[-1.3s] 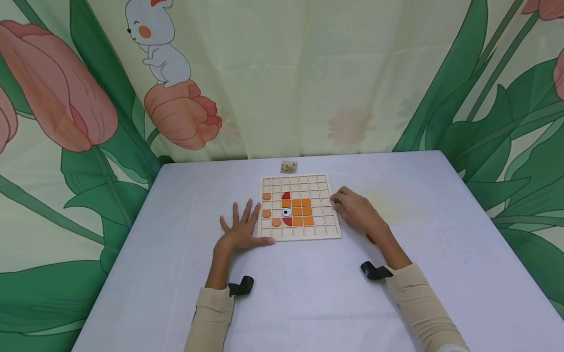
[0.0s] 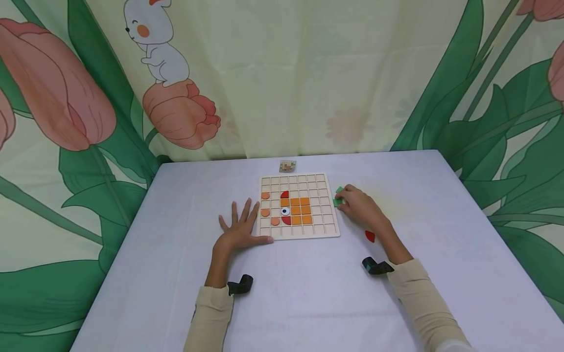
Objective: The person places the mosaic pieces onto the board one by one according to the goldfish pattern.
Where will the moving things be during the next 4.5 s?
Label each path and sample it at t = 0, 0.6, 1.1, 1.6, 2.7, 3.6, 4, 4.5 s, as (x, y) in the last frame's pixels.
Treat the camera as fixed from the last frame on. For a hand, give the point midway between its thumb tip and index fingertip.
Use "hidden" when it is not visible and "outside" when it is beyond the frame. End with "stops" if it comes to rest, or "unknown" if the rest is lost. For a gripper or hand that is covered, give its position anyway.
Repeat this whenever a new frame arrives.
green square tile: (337, 202) (340, 201) (333, 196) (322, 190) (312, 185) stops
right hand: (340, 204) (343, 203) (335, 197) (324, 191) (315, 185) (339, 189) (351, 193) (354, 195)

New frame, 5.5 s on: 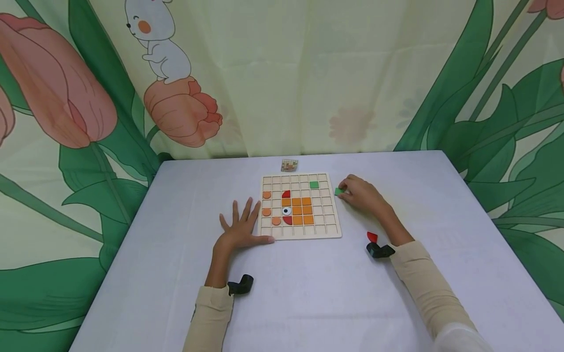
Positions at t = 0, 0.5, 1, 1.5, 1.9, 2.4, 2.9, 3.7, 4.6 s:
green square tile: (339, 192) (339, 192) (332, 190) (317, 193) stops
right hand: (343, 193) (342, 193) (336, 192) (319, 193) (318, 193) (319, 194) (330, 196) (364, 208) (361, 204)

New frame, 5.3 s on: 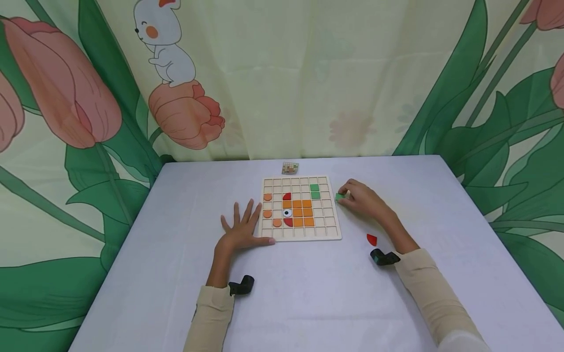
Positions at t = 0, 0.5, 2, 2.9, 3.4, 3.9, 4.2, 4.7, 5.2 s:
green square tile: (340, 198) (327, 195) stops
right hand: (342, 199) (330, 197) (329, 197) (345, 211) (357, 223) (364, 232) (369, 238) (372, 237) (378, 236)

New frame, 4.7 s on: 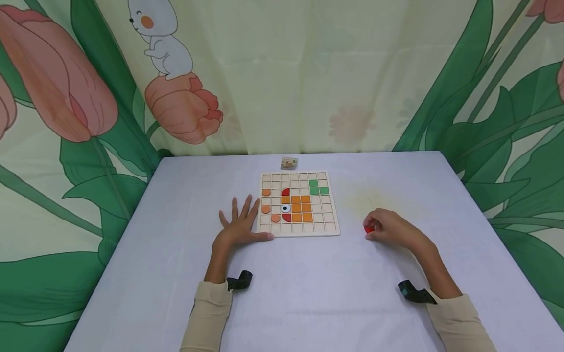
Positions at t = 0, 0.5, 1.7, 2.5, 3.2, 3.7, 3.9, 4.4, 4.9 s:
red quarter-circle tile: (369, 229) (369, 229) (337, 218) (337, 219) (337, 217) (337, 216) (336, 214) (319, 214) (318, 216)
right hand: (371, 234) (376, 233) (343, 222) (336, 224) (335, 223) (333, 222) (333, 219) (317, 221) (317, 220)

